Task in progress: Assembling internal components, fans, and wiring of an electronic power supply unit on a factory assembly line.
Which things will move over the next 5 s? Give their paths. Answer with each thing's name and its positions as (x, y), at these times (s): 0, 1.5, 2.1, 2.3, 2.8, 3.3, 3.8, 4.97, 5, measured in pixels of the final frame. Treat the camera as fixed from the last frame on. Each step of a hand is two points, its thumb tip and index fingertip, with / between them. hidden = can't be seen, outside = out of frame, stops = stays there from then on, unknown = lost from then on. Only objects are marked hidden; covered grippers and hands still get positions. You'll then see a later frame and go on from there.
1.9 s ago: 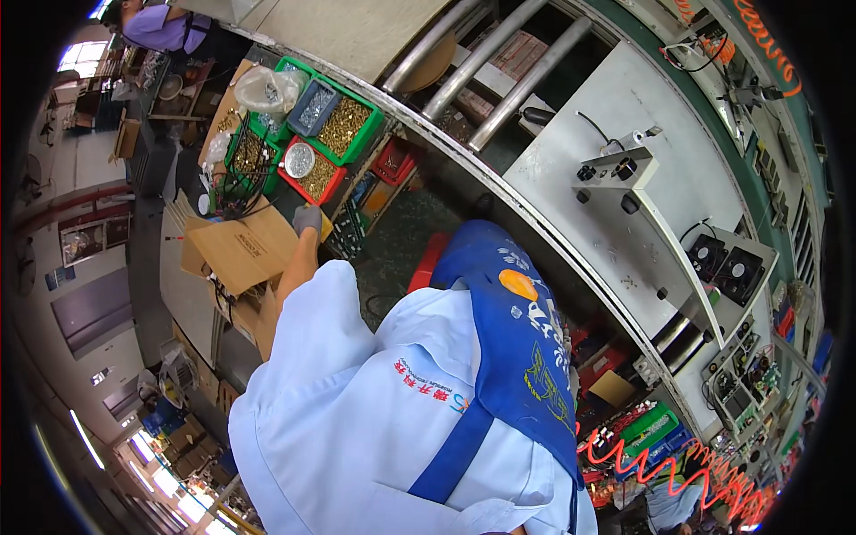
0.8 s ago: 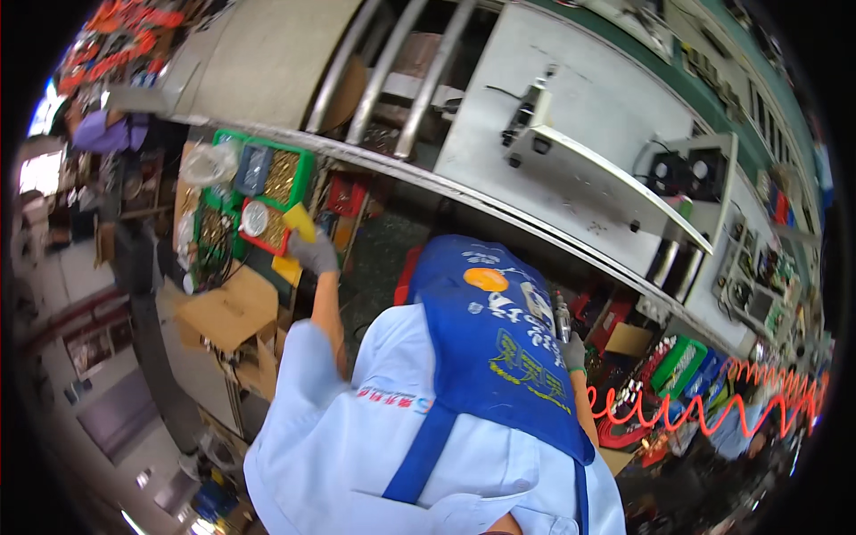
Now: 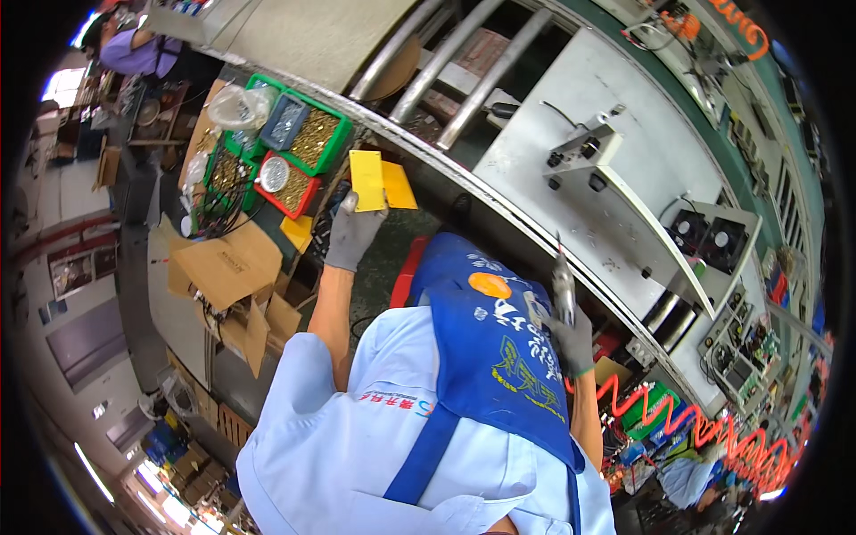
silver pneumatic screwdriver: (563, 288) (550, 209) (543, 204) (541, 203) (558, 211) (598, 249) (620, 275) (632, 326) (631, 324)
yellow insulating sheet: (397, 186) (522, 215) (512, 219) (510, 215) (532, 218) (580, 256) (611, 277) (614, 325) (610, 308)
yellow insulating sheet: (366, 179) (331, 208) (299, 226) (293, 227) (293, 227) (293, 227) (293, 227) hidden hidden
left hand: (353, 195)/(368, 178) (320, 214)/(324, 211) (290, 229)/(286, 228) (308, 225)/(301, 228) (506, 214)/(513, 203) (562, 246)/(572, 243) (590, 265)/(594, 267) (593, 289)/(606, 291) (590, 278)/(602, 280)
right hand: (552, 322)/(556, 311) (535, 241)/(537, 231) (527, 244)/(531, 235) (524, 243)/(528, 235) (538, 251)/(544, 242) (570, 284)/(575, 270) (590, 298)/(593, 292) (610, 345)/(610, 330) (609, 343)/(610, 328)

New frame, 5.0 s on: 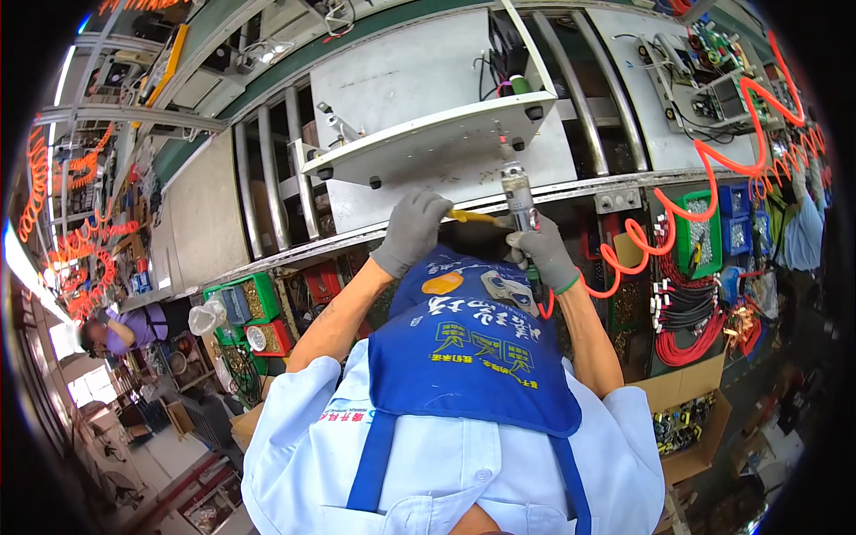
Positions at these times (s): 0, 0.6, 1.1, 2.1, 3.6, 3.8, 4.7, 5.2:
silver pneumatic screwdriver: (519, 202) (560, 228) (545, 221) (561, 253) (537, 264) (534, 247) (517, 211) (523, 229)
yellow insulating sheet: (471, 217) (377, 189) (384, 201) (382, 198) (382, 198) (382, 198) (382, 198) hidden
left hand: (438, 217)/(445, 206) (371, 204)/(371, 194) (369, 205)/(364, 203) (483, 193)/(477, 188) (511, 211)/(515, 217) (469, 200)/(469, 198) (443, 108)/(447, 103) (468, 158)/(470, 162)
right hand: (514, 240)/(507, 227) (548, 266)/(551, 257) (535, 257)/(538, 250) (546, 285)/(554, 280) (532, 293)/(544, 281) (526, 276)/(539, 267) (510, 235)/(524, 232) (513, 247)/(524, 241)

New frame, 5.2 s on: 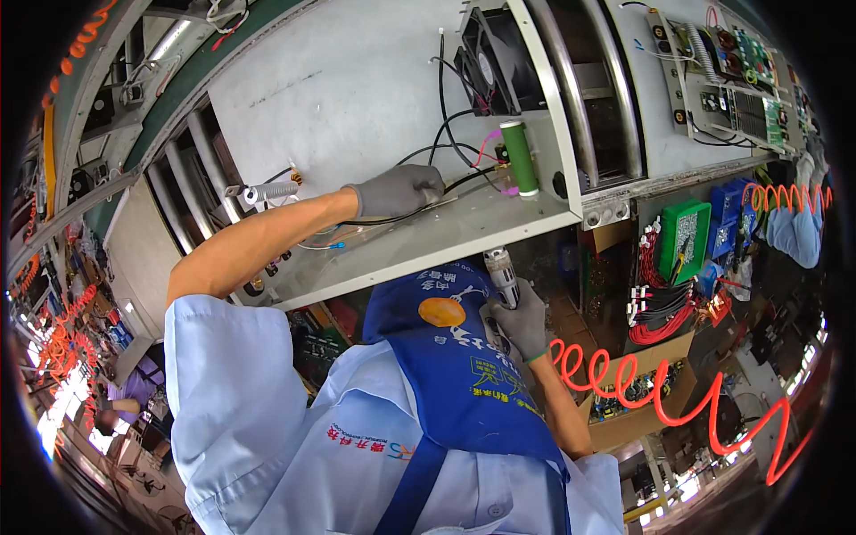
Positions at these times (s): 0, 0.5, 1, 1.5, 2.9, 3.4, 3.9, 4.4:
left hand: (434, 196)/(436, 196) (431, 198)/(431, 198) (446, 201)/(444, 200) (444, 202)/(442, 201) (464, 183)/(464, 184) (471, 183)/(471, 185) (468, 183)/(476, 183) (494, 269)/(496, 252)
right hand: (493, 301)/(504, 288) (499, 305)/(509, 291) (498, 300)/(507, 286) (494, 300)/(503, 285) (489, 292)/(499, 279) (488, 287)/(500, 277) (484, 278)/(497, 271) (500, 298)/(511, 292)

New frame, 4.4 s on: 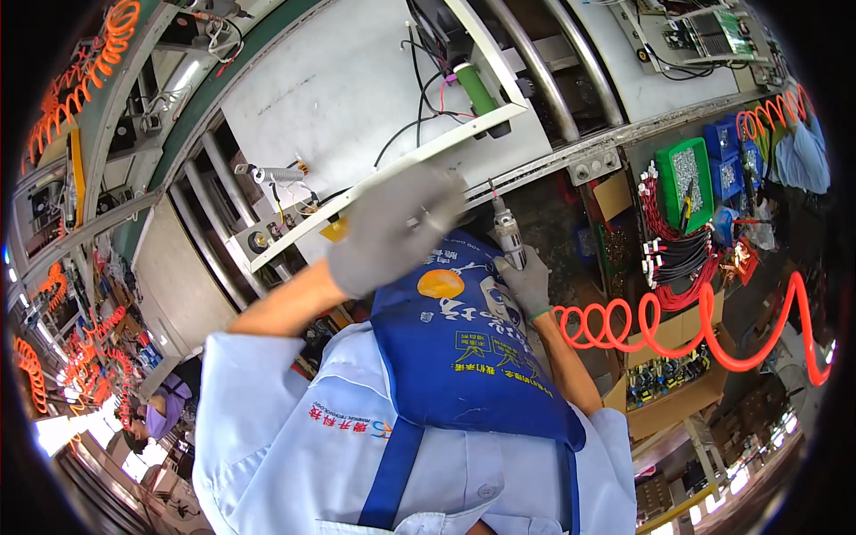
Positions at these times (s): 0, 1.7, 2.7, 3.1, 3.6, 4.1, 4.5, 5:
silver pneumatic screwdriver: (508, 237) (503, 249) (487, 203) (500, 228) hidden hidden hidden hidden
left hand: (455, 195)/(457, 181) (432, 194)/(429, 184) (408, 114)/(410, 119) (441, 148)/(444, 149) (440, 152)/(440, 155) (438, 158)/(437, 161) (447, 151)/(450, 152) (453, 150)/(454, 156)
right hand: (499, 261)/(511, 256) (502, 277)/(515, 268) (478, 221)/(491, 218) (482, 225)/(492, 214) (496, 239)/(500, 230) (501, 245)/(507, 234) (504, 249)/(511, 238) (496, 244)/(505, 231)

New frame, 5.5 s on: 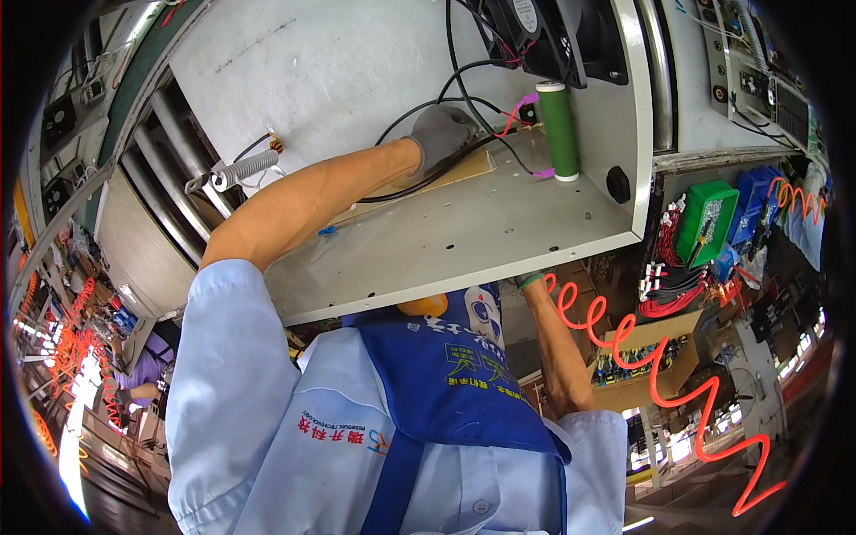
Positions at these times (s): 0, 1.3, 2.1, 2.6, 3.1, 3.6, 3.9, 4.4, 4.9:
silver pneumatic screwdriver: hidden (524, 271) (494, 286) (473, 282) (473, 281) (470, 277) (480, 285) (470, 271) (470, 283)
yellow insulating sheet: (329, 224) (329, 224) (329, 224) (329, 224) (329, 224) (334, 222) (365, 282) (289, 423) (327, 295)
left hand: (470, 131)/(473, 134) (480, 165)/(483, 160) (451, 232)/(456, 229) (416, 230)/(418, 222) (339, 201)/(316, 182) (338, 202)/(312, 187) (348, 240)/(347, 226) (252, 245)/(254, 197) (316, 198)/(340, 156)
right hand: (491, 237)/(504, 222) (511, 298)/(523, 288) (490, 316)/(505, 296) (470, 312)/(486, 292) (470, 313)/(485, 295) (467, 310)/(482, 291) (471, 319)/(486, 299) (458, 305)/(478, 286) (453, 321)/(471, 304)

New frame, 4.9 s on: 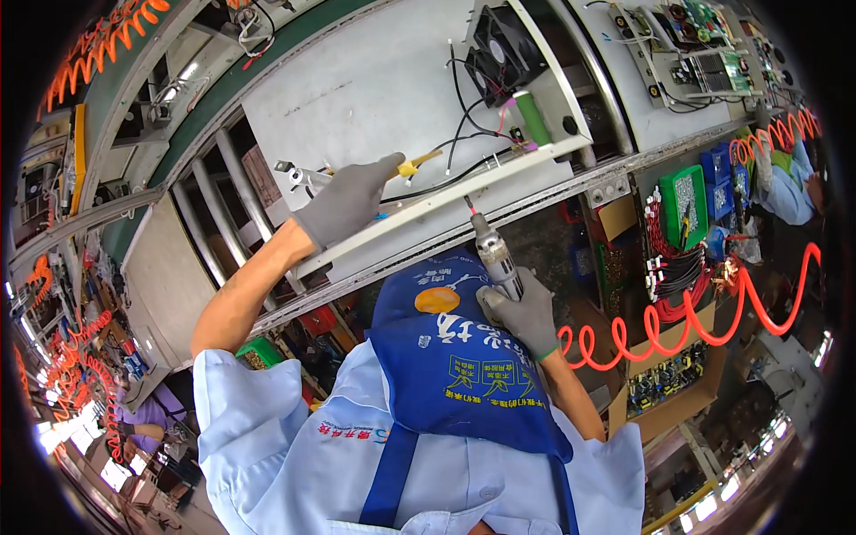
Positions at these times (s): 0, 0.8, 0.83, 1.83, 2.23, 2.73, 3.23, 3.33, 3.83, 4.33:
silver pneumatic screwdriver: (496, 259) (509, 280) (509, 280) (505, 276) (506, 278) (508, 278) (511, 282) (511, 282) (505, 272) (497, 258)
yellow insulating sheet: (415, 165) (430, 169) (430, 169) (426, 154) (431, 171) (436, 193) (449, 188) (447, 188) (443, 199) hidden
left hand: (378, 187)/(396, 158) (409, 215)/(425, 178) (410, 215)/(425, 178) (404, 220)/(440, 176) (401, 200)/(430, 173) (412, 209)/(442, 197) (419, 222)/(435, 200) (418, 221)/(434, 199) (412, 211)/(441, 204) (433, 262)/(436, 248)
right hand: (488, 294)/(500, 284) (493, 310)/(509, 293) (493, 310)/(510, 292) (490, 304)/(502, 293) (491, 306)/(503, 293) (493, 308)/(507, 290) (495, 310)/(508, 293) (497, 310)/(508, 293) (492, 302)/(501, 288) (488, 293)/(498, 285)

